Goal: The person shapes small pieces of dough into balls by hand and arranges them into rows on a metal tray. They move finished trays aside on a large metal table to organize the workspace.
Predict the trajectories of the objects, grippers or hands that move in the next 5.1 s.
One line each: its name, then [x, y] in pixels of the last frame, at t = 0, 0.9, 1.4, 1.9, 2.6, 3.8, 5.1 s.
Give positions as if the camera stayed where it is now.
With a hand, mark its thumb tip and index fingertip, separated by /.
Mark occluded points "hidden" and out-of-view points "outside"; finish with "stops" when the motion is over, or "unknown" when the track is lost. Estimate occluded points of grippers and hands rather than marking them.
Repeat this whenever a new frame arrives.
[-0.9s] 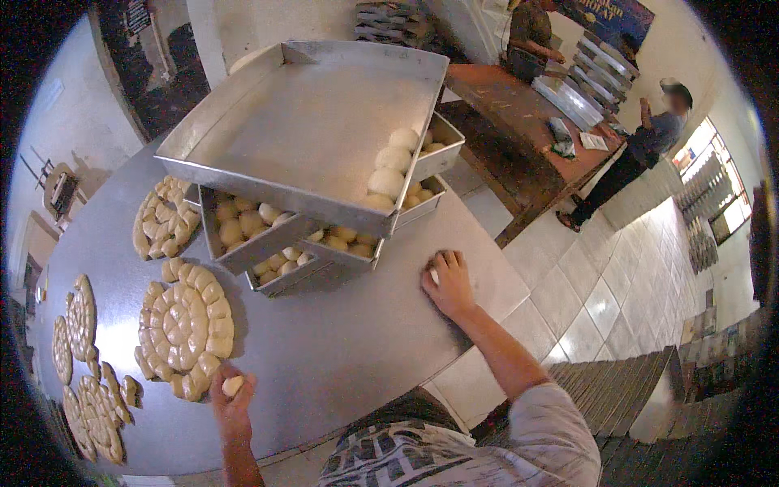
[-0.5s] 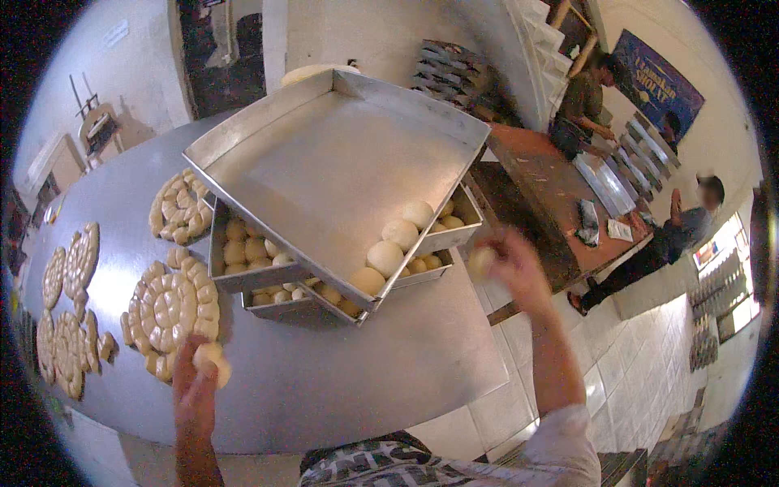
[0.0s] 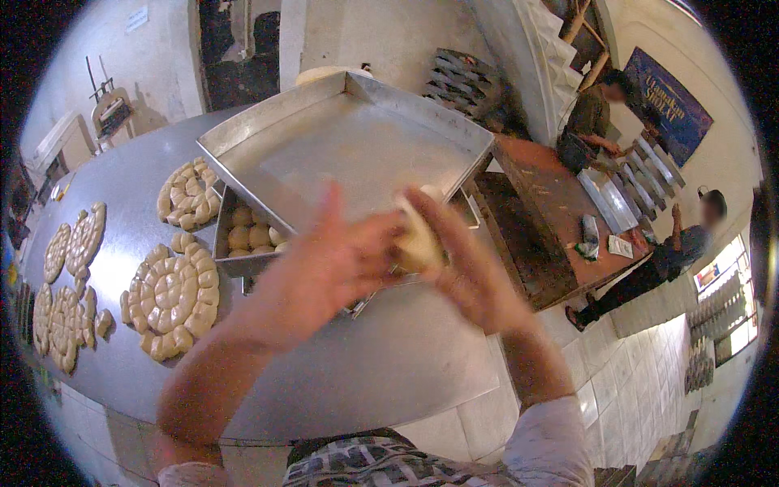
small dough ball: [416, 241] [463, 285] [478, 299] hidden hidden [456, 183] hidden
cut piece of dough: hidden hidden hidden hidden [90, 303] [269, 363] [269, 384]
left hand: [328, 189]/[401, 225] [401, 264]/[407, 203] [193, 315]/[191, 297] [153, 381]/[153, 381] [94, 301]/[88, 302] [266, 370]/[263, 351] [253, 392]/[250, 377]
right hand: [439, 236]/[432, 189] [361, 345]/[371, 319] [478, 297]/[473, 282] [407, 165]/[404, 132] [267, 396]/[260, 371] [398, 326]/[412, 320] [296, 396]/[283, 376]

